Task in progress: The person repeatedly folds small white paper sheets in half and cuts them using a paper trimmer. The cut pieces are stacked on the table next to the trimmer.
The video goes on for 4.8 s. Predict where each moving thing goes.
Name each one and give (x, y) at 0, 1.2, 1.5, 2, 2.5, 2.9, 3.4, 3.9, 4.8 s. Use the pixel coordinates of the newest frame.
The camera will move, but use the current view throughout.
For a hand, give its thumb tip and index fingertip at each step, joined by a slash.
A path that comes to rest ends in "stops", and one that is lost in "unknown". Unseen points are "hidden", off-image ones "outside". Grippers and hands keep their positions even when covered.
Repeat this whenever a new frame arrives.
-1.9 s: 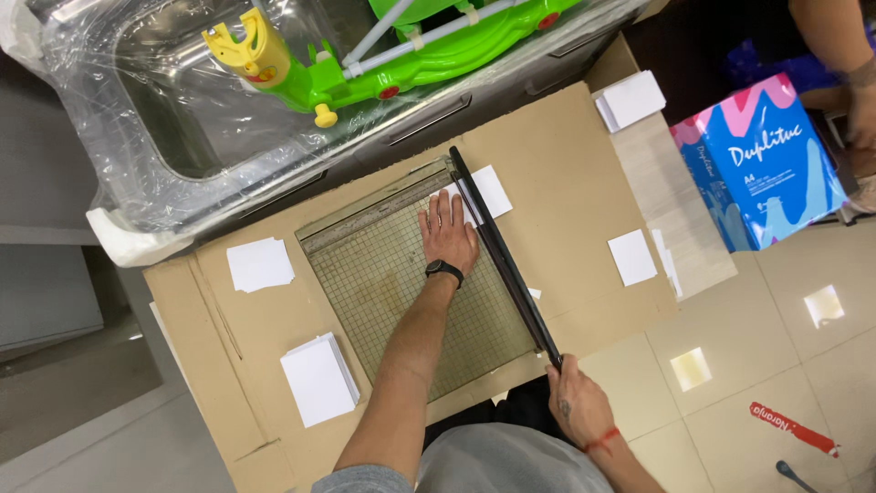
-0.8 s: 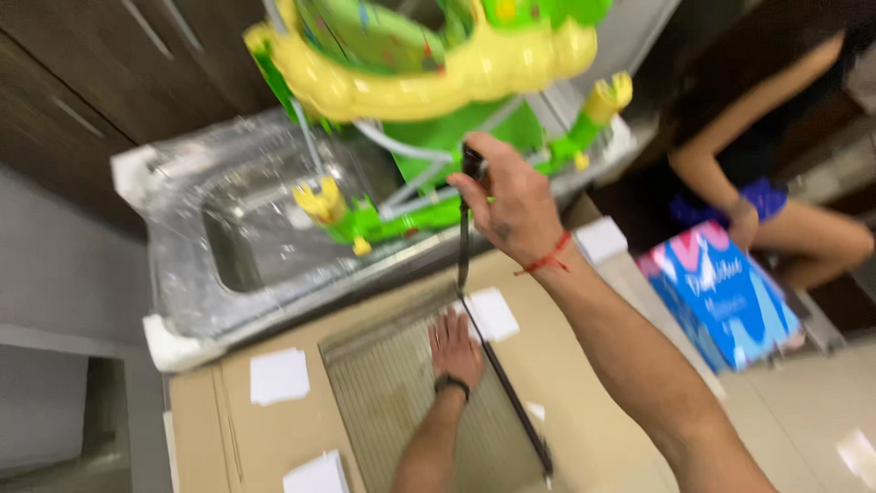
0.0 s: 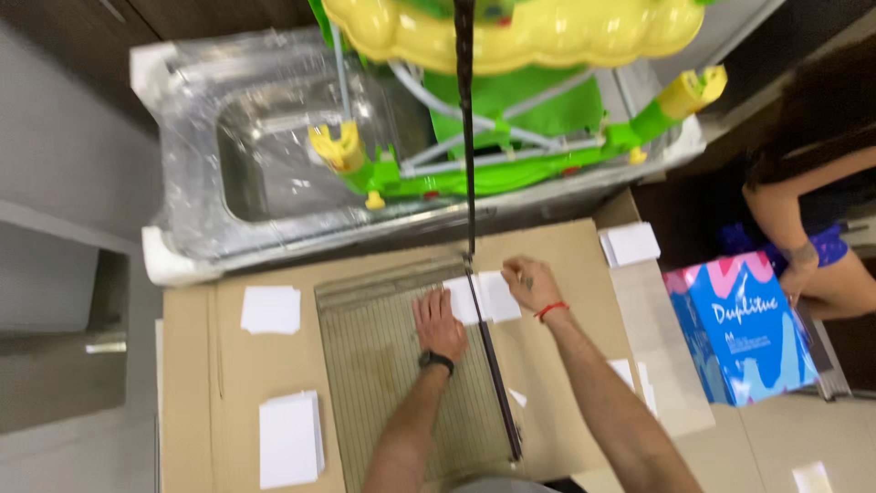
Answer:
small bunch of white paper sheets: (480, 297) (529, 317) (600, 454) (576, 457) (451, 421) (449, 423) (466, 437) (590, 426) (615, 388)
left hand: (455, 324)/(451, 298) (524, 335)/(530, 306) (579, 446)/(583, 425) (554, 462)/(548, 460) (437, 432)/(436, 419) (436, 427)/(440, 416) (445, 426)/(444, 417) (535, 446)/(535, 423) (569, 481)/(559, 466)
right hand: (497, 265)/(497, 262) (581, 477)/(585, 492) (592, 477)/(586, 477) (583, 462)/(590, 470) (467, 424)/(464, 410) (459, 418)/(455, 409) (479, 438)/(484, 434) (602, 436)/(603, 434) (623, 397)/(632, 397)

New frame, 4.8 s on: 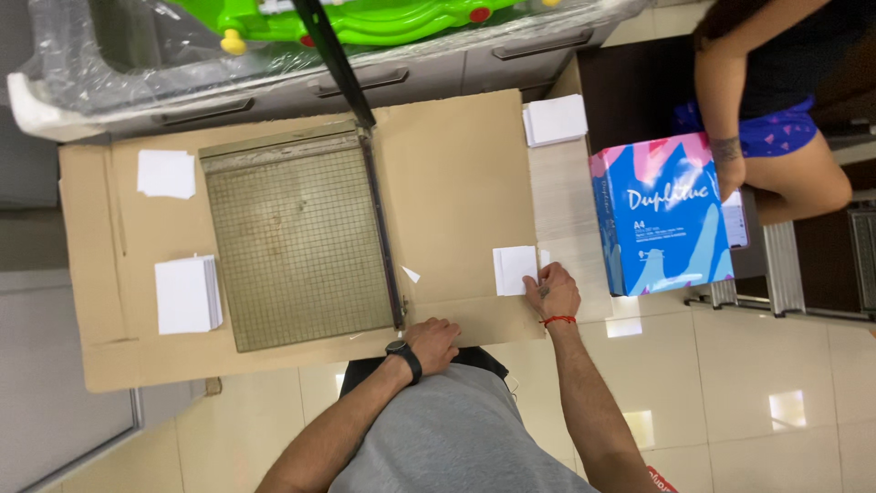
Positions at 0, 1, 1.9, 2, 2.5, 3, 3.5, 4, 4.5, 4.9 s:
left hand: (456, 351)/(452, 339) (302, 343)/(301, 343) (148, 350)/(141, 337) (149, 349)/(141, 337) (147, 338)/(152, 337) (163, 328)/(171, 325) (158, 329)/(169, 327) (165, 330)/(173, 325) (152, 328)/(165, 329) (155, 330)/(162, 330)
right hand: (526, 281)/(537, 282) (257, 316)/(277, 321) (186, 342)/(178, 323) (188, 340)/(182, 321) (181, 338)/(180, 319) (171, 343)/(174, 319) (167, 339)/(173, 320) (167, 338)/(174, 317) (162, 336)/(166, 320) (170, 335)/(178, 318)

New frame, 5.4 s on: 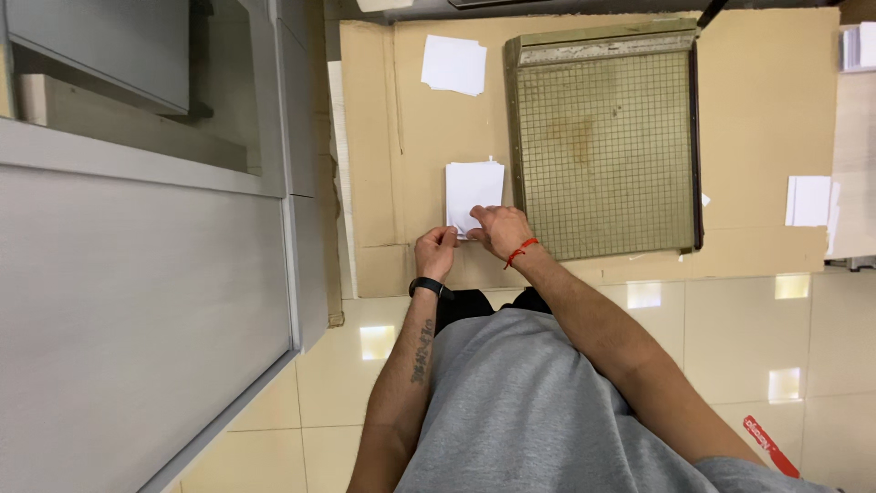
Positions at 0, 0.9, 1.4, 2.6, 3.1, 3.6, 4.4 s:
small bunch of white paper sheets: (475, 197) (475, 197) (475, 197) (473, 196) (472, 195) (471, 199) (496, 202)
left hand: (453, 233)/(456, 234) (441, 247)/(441, 236) (452, 246)/(448, 239) (456, 239)/(447, 234) (459, 235)/(451, 228) (464, 241)/(458, 231) (475, 230)/(472, 226)
right hand: (471, 236)/(475, 222) (466, 219)/(474, 213) (469, 225)/(476, 214) (470, 233)/(474, 215) (471, 232)/(473, 215) (473, 228)/(477, 214) (518, 204)/(521, 186)

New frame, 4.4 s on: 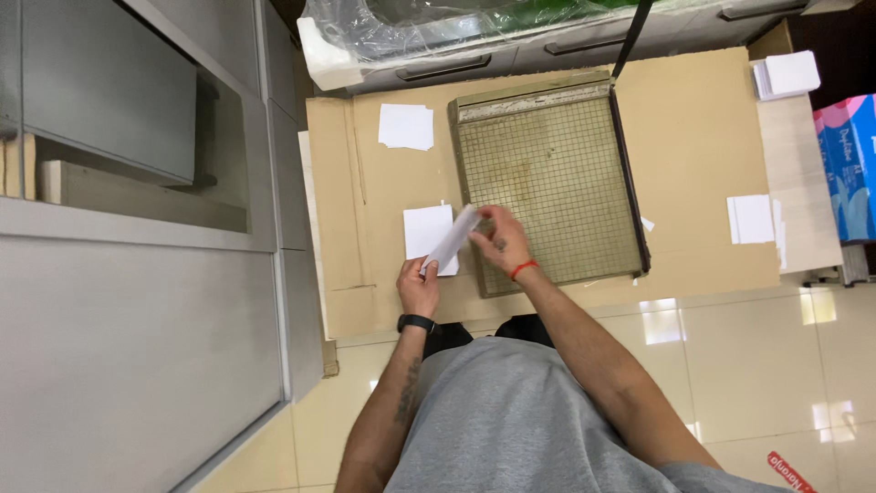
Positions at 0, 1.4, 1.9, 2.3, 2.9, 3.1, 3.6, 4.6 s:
small bunch of white paper sheets: (452, 240) (588, 228) (597, 233) (630, 236) (602, 246) (588, 243) (614, 226) (621, 120)
left hand: (433, 266)/(430, 264) (561, 238)/(562, 226) (567, 238)/(573, 230) (601, 250)/(598, 231) (592, 260)/(600, 254) (575, 258)/(585, 251) (601, 234)/(613, 229) (612, 127)/(601, 106)
right hand: (469, 240)/(471, 224) (612, 230)/(607, 224) (628, 226)/(624, 222) (668, 223)/(664, 221) (622, 240)/(621, 241) (635, 246)/(637, 243) (643, 227)/(640, 227) (641, 133)/(643, 134)

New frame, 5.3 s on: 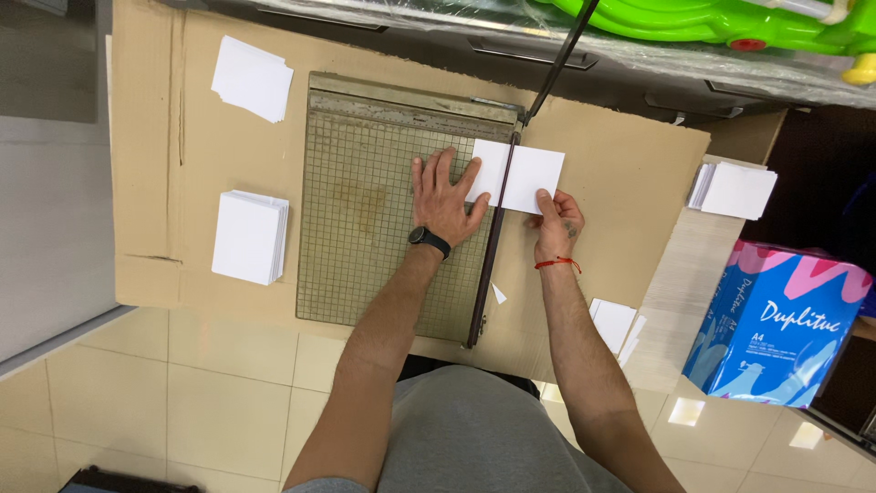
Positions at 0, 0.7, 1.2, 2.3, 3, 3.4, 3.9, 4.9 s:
black paper trimmer blade arm: (563, 58) (563, 58) outside (519, 262) (521, 282) (625, 113) outside (527, 25)
small bunch of white paper sheets: (513, 177) (513, 178) (512, 182) (526, 182) (522, 183) (518, 189) (504, 195) (542, 189)
left hand: (491, 194)/(481, 161) (487, 197)/(490, 161) (491, 199)/(498, 163) (495, 199)/(506, 168) (493, 201)/(506, 168) (487, 204)/(499, 170) (473, 200)/(482, 167) (499, 196)/(495, 170)
right hand: (541, 193)/(545, 194) (670, 140)/(728, 74) outside (478, 389)/(485, 404) (499, 424)/(522, 401) (796, 114)/outside outside (548, 227)/(558, 232)

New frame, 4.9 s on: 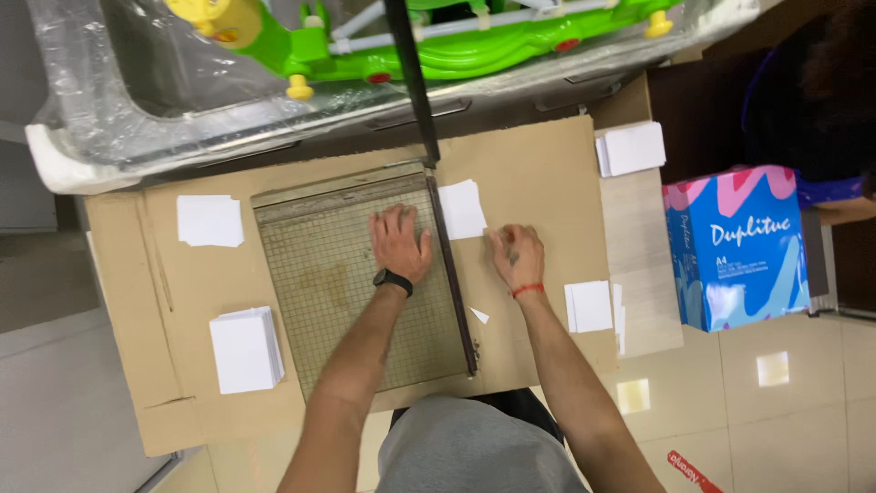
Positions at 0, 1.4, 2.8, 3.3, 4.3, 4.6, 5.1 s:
small bunch of white paper sheets: (591, 307) (591, 307) (591, 307) (591, 307) (597, 328) (599, 335) (594, 387)
small bunch of white paper sheets: (461, 210) (580, 372) (385, 335) (415, 331) (613, 321) (618, 340) (610, 393)
thin stack of small white paper pieces: (584, 307) (584, 307) (584, 307) (584, 307) (594, 329) (596, 335) (592, 388)
left hand: (429, 229)/(418, 210) (537, 393)/(558, 372) (381, 331)/(383, 322) (399, 331)/(401, 330) (579, 309)/(581, 291) (580, 330)/(593, 305) (576, 383)/(587, 352)
right hand: (493, 239)/(505, 239) (585, 375)/(585, 377) (405, 323)/(398, 315) (434, 326)/(438, 323) (605, 339)/(603, 349) (614, 374)/(614, 384) (603, 402)/(604, 399)

